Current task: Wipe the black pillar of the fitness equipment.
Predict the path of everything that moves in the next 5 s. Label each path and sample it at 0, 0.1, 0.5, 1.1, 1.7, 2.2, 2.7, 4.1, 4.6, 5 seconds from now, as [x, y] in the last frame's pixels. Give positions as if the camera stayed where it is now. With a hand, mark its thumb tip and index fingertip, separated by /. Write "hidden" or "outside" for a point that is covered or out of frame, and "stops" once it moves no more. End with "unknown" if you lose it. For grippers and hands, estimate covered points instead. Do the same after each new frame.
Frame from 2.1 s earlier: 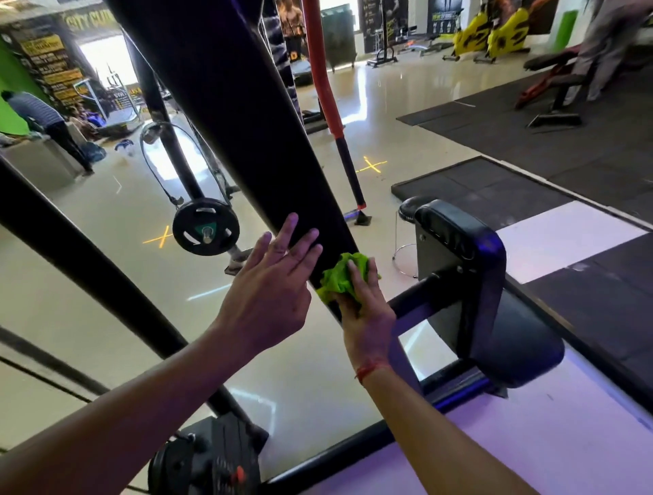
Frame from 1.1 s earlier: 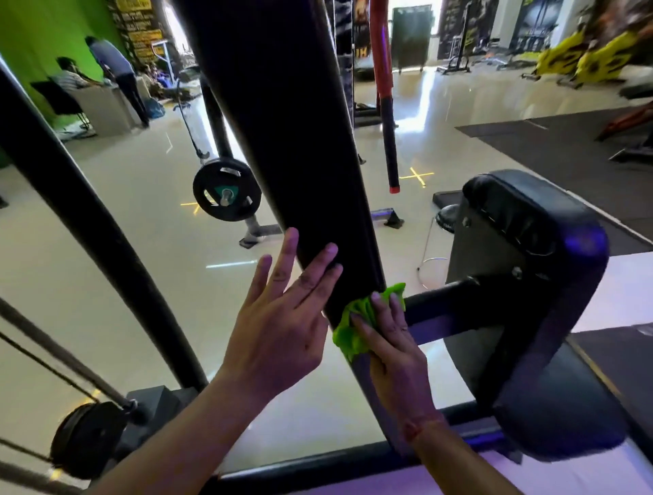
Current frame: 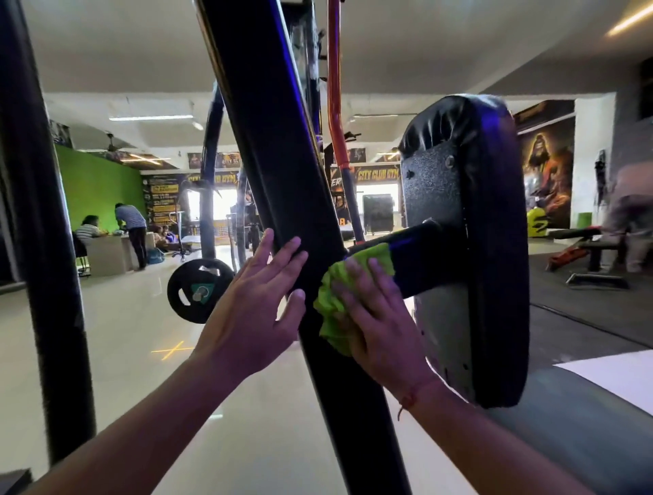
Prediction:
green cleaning cloth: [347, 291] [358, 288] [337, 361] [349, 410] [379, 487] outside outside outside outside outside
left hand: [300, 291]/[305, 253] [300, 291]/[304, 252] [305, 327]/[311, 279] [326, 380]/[332, 339] [351, 456]/[359, 413] outside/[384, 464] outside outside outside outside
right hand: [345, 305]/[339, 275] [360, 299]/[351, 270] [333, 387]/[326, 353] [345, 437]/[346, 397] outside/[390, 463] outside outside outside outside outside

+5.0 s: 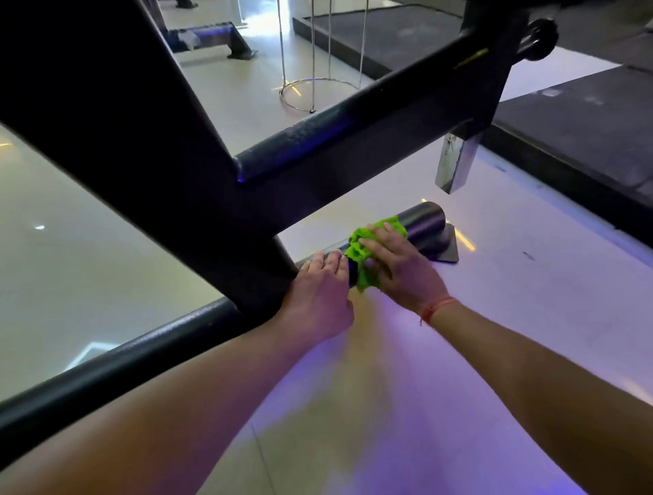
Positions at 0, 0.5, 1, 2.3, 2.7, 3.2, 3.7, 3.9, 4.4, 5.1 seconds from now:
green cleaning cloth: [367, 247] [387, 247] [277, 326] outside outside outside outside outside outside outside
left hand: [345, 296]/[341, 250] [326, 333]/[331, 284] [170, 424]/[178, 363] outside outside outside outside outside outside unknown
right hand: [370, 261]/[363, 242] [387, 252]/[384, 231] [286, 342]/[268, 327] [39, 468]/outside outside outside outside outside outside outside

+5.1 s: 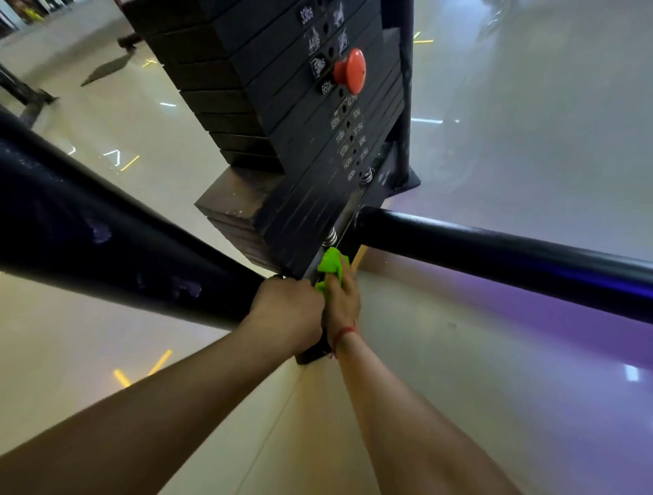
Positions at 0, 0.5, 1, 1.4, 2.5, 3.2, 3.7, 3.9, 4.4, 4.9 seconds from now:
green cleaning cloth: [331, 265] [317, 319] [299, 331] [296, 326] [220, 307] [13, 213] outside outside hidden hidden
left hand: [312, 306]/[309, 299] [289, 318]/[285, 312] [261, 332]/[259, 304] [261, 332]/[258, 301] [127, 320]/[89, 233] outside outside unknown
right hand: [326, 269]/[328, 257] [315, 321]/[316, 298] [307, 316]/[297, 309] [309, 315]/[302, 304] [234, 304]/[241, 264] [28, 214]/[11, 127] outside outside unknown

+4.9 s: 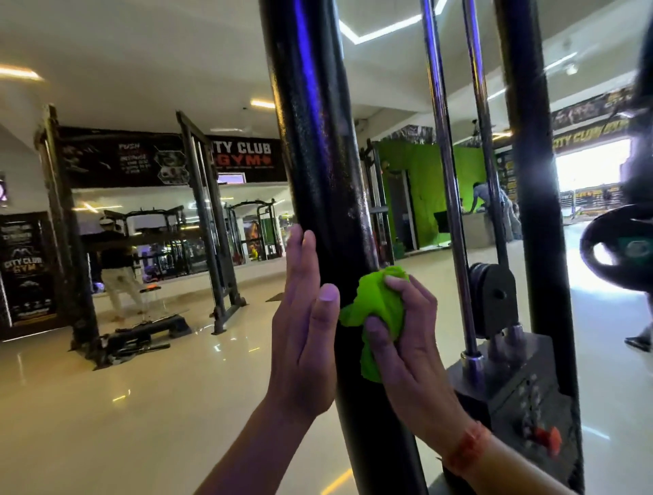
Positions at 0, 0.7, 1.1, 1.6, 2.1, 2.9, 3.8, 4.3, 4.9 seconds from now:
green cleaning cloth: [375, 308] [347, 181] [345, 146] [330, 88] outside outside outside outside outside
left hand: [323, 286]/[306, 236] [303, 188]/[292, 147] [291, 134]/[285, 94] [283, 101]/[279, 64] outside outside outside outside outside
right hand: [371, 317]/[382, 274] [346, 193]/[353, 139] [344, 158]/[345, 106] [334, 82]/[338, 26] outside outside outside outside outside

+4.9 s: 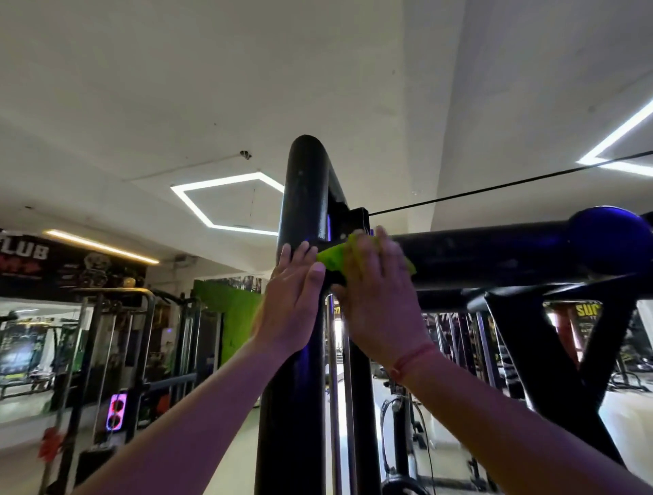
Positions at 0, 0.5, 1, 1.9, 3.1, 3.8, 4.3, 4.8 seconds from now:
green cleaning cloth: [352, 256] [369, 231] [419, 255] [498, 245] [550, 222] [358, 203] [288, 167] [279, 161]
left hand: [316, 265]/[321, 253] [353, 241]/[363, 237] [357, 241]/[364, 235] [456, 253]/[446, 237] [481, 250]/[463, 234] [315, 210]/[320, 230] [262, 179]/[288, 196] [254, 177]/[285, 191]
right hand: [341, 281]/[352, 244] [383, 235]/[381, 228] [446, 293]/[434, 241] [507, 270]/[502, 228] [544, 260]/[521, 219] [368, 205]/[353, 182] [293, 179]/[288, 162] [287, 164]/[282, 160]

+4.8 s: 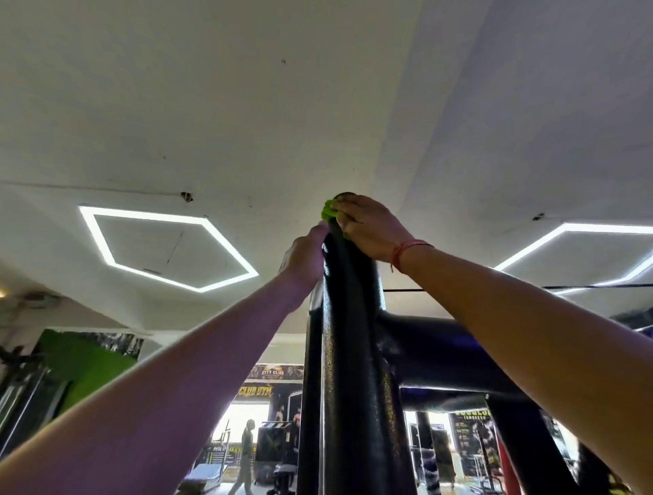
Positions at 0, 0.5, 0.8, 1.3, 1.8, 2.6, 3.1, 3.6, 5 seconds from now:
green cleaning cloth: [330, 210] [325, 210] [324, 209] [324, 223] [339, 245] [355, 240] [343, 256] [326, 247] [360, 350]
left hand: [330, 219]/[344, 245] [325, 223]/[343, 245] [324, 224]/[338, 246] [317, 244]/[332, 268] [316, 253]/[332, 276] [318, 263]/[339, 279] [311, 279]/[336, 289] [301, 290]/[332, 309] [286, 448]/[334, 450]
right hand: [342, 216]/[329, 211] [339, 212]/[327, 205] [335, 210]/[323, 205] [336, 225]/[325, 221] [336, 232]/[322, 235] [357, 244]/[354, 222] [347, 252]/[332, 236] [334, 243]/[323, 236] [332, 395]/[318, 368]

